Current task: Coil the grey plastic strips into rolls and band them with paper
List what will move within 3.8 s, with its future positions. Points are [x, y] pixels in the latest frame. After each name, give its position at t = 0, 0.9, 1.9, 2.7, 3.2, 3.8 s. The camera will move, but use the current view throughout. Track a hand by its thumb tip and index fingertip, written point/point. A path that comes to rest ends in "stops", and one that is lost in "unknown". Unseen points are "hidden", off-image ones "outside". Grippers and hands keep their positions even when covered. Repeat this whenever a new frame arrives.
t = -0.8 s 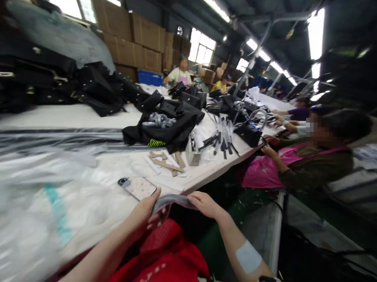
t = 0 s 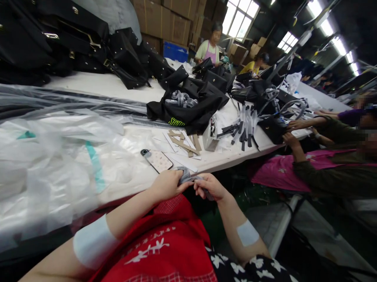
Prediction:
grey plastic strip: [186, 175] [187, 168] [177, 196] [173, 219] [173, 216] [170, 217]
left hand: [192, 184]/[182, 186] [186, 169]/[186, 171] [177, 179]/[180, 183] [180, 201]/[182, 203] [178, 200]/[182, 202] [176, 200]/[181, 202]
right hand: [196, 179]/[196, 188] [192, 167]/[188, 176] [178, 198]/[180, 194] [184, 166]/[184, 164] [185, 166]/[185, 166] [187, 162]/[186, 162]

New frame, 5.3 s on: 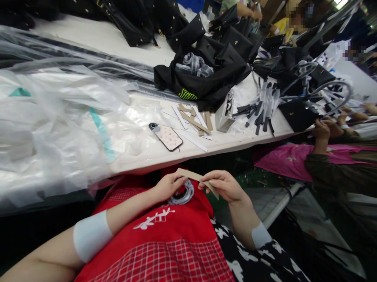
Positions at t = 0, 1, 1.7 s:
brown paper strip: [199, 178] [186, 190] hidden
right hand: [211, 181]/[202, 176] [187, 194]/[189, 197] [187, 187]/[191, 193]

